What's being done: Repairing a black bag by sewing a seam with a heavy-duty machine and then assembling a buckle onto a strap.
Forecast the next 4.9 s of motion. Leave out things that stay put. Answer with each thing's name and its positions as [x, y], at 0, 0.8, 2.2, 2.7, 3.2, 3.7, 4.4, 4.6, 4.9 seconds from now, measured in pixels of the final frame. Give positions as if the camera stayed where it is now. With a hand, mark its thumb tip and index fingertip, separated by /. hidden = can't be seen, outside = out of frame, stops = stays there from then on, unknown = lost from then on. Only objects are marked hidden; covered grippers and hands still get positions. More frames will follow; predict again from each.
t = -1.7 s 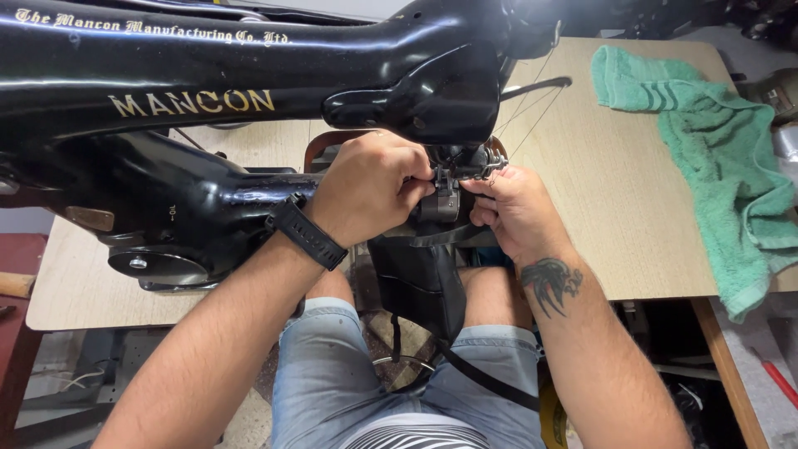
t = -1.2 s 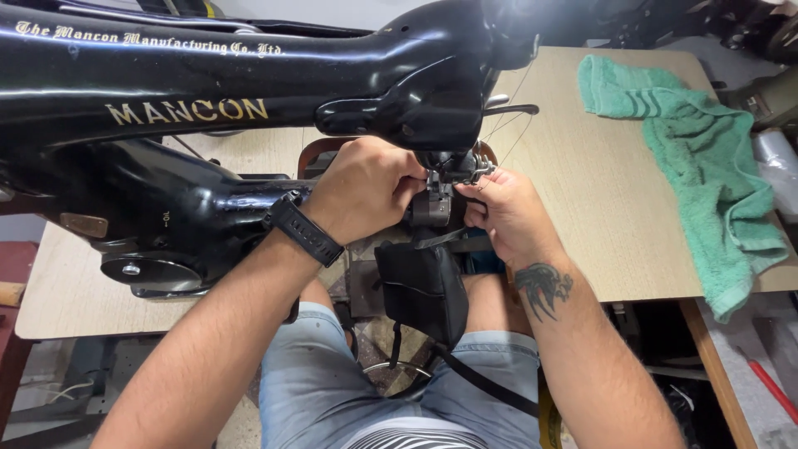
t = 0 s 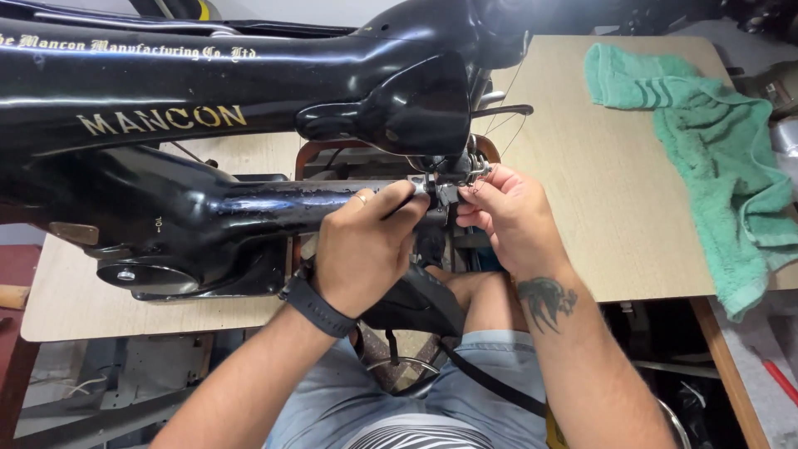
black bag with straps: [414, 302] [405, 298] [389, 293] [390, 293] [389, 293] [390, 294] [388, 296] [389, 299] [409, 315]
left hand: [411, 219]/[420, 206] [412, 206]/[410, 204] [408, 201]/[404, 197] [404, 199]/[403, 194] [407, 194]/[407, 184] [404, 193]/[402, 184] [412, 196]/[404, 193] [413, 199]/[407, 195] [436, 238]/[436, 218]
right hand: [465, 187]/[465, 183] [466, 188]/[467, 188] [469, 191]/[471, 191] [468, 188]/[471, 186] [468, 184]/[470, 183] [467, 183]/[469, 180] [463, 176]/[464, 171] [462, 178]/[465, 163] [463, 190]/[472, 169]

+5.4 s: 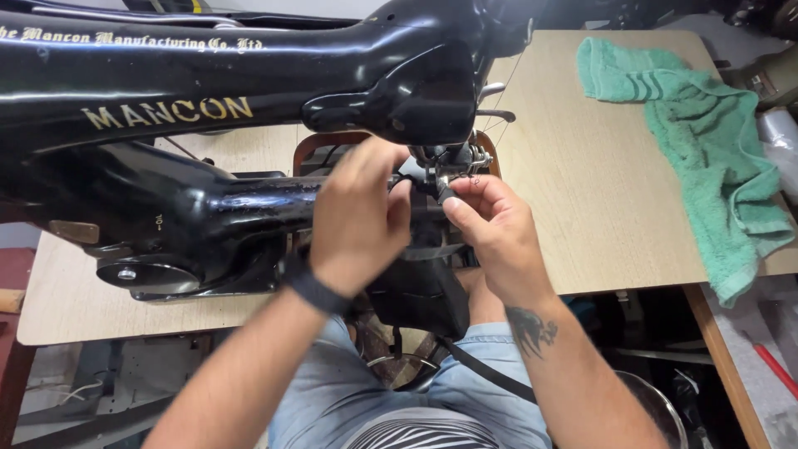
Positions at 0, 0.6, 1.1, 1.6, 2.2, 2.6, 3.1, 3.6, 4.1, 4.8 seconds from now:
left hand: [398, 195]/[414, 173] [424, 204]/[422, 199] [423, 199]/[421, 205] [422, 200]/[422, 207] [419, 195]/[414, 205] [421, 196]/[415, 206] [423, 193]/[414, 206] [420, 188]/[416, 198] [417, 192]/[421, 189] [415, 194]/[414, 205]
right hand: [450, 201]/[452, 187] [452, 190]/[458, 191] [446, 187]/[467, 201] [453, 186]/[469, 201] [452, 188]/[467, 200] [451, 188]/[467, 201] [452, 187]/[469, 198] [451, 186]/[466, 198] [452, 187]/[472, 199] [450, 184]/[474, 195]

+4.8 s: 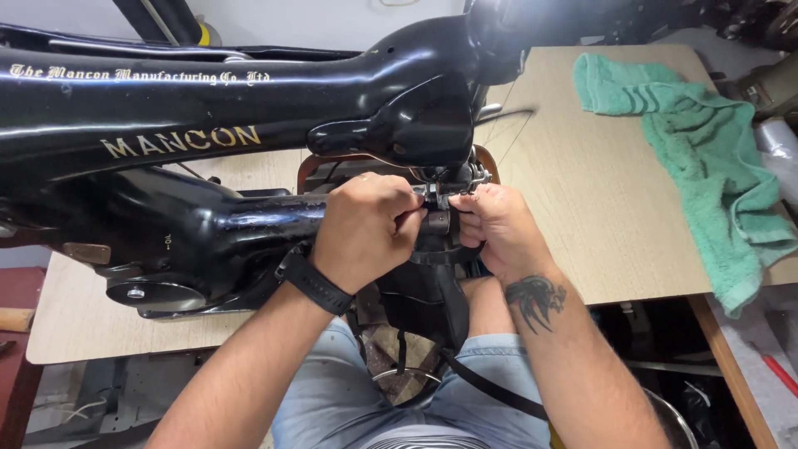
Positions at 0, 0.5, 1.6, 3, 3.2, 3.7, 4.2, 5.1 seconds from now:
black bag with straps: [424, 296] [424, 302] [421, 306] [435, 315] [435, 318] [444, 331] [449, 332] [416, 316]
left hand: [416, 209]/[415, 221] [416, 206]/[416, 215] [404, 209]/[410, 198] [436, 237]/[433, 226] [425, 230]/[432, 217] [444, 241]/[450, 224] [430, 260]/[431, 220] [429, 231]/[428, 227]
right hand: [450, 199]/[474, 209] [450, 198]/[471, 210] [468, 222]/[461, 214] [468, 237]/[468, 207] [449, 230]/[441, 199] [435, 256]/[424, 256] [457, 247]/[454, 232] [462, 205]/[459, 198]

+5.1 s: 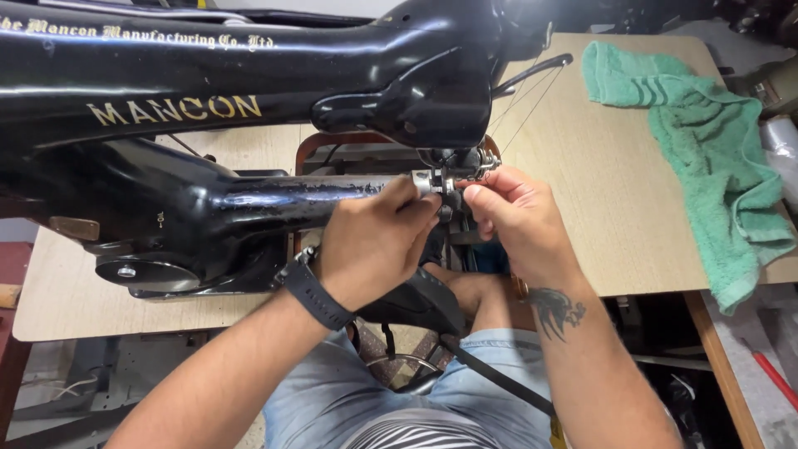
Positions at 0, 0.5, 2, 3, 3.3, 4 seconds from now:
black bag with straps: [415, 302] [420, 302] [400, 292] stops
left hand: [432, 216]/[431, 211] [426, 221]/[441, 202] [415, 198]/[421, 199] [409, 192]/[406, 200] [406, 186]/[406, 193] [409, 184]/[409, 185]
right hand: [465, 190]/[462, 183] [460, 199]/[459, 210] [474, 187]/[479, 205] [478, 184]/[479, 197] [479, 181]/[480, 195] [473, 172]/[476, 190]

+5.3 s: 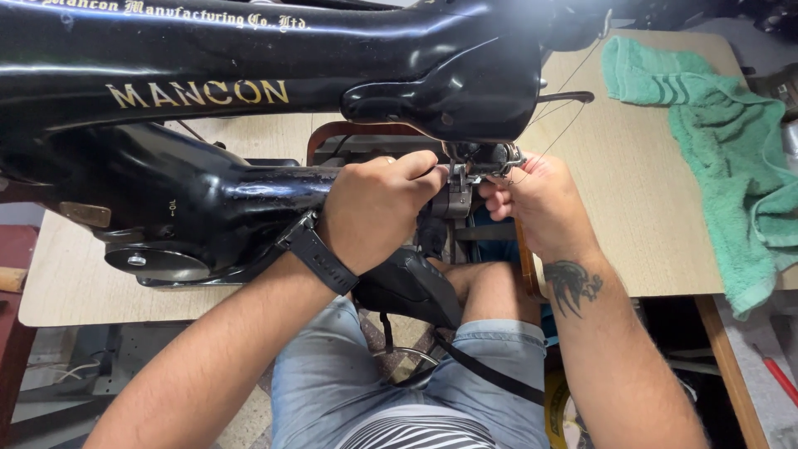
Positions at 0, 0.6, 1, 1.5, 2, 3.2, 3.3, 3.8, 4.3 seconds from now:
black bag with straps: [409, 288] [405, 291] [412, 298] [414, 296] [410, 293] [408, 294] [408, 295] [406, 301] [441, 307]
left hand: [428, 179]/[430, 176] [427, 188]/[426, 189] [424, 199]/[425, 204] [435, 193]/[424, 198] [429, 189]/[422, 194] [431, 186]/[425, 190] [430, 186]/[433, 187] [436, 180]/[442, 165] [465, 207]/[465, 204]
right hand: [483, 167]/[484, 179] [475, 177]/[477, 176] [475, 191]/[474, 182] [478, 189]/[479, 180] [481, 181]/[481, 179] [480, 175]/[480, 169] [479, 175]/[480, 168] [470, 160]/[472, 148] [473, 172]/[472, 163]

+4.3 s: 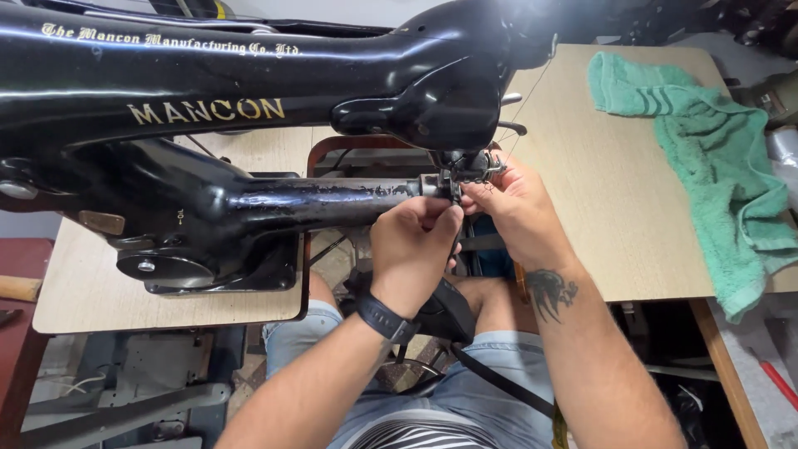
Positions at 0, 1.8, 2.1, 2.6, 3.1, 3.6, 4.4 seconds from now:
black bag with straps: [436, 309] hidden [365, 301] [424, 342] [455, 330] [455, 325] [470, 323]
left hand: [456, 212]/[457, 211] [451, 205]/[463, 206] [448, 200]/[440, 191] [454, 218]/[443, 206] [455, 209]/[443, 209] [457, 211]/[445, 205] [454, 233]/[453, 211]

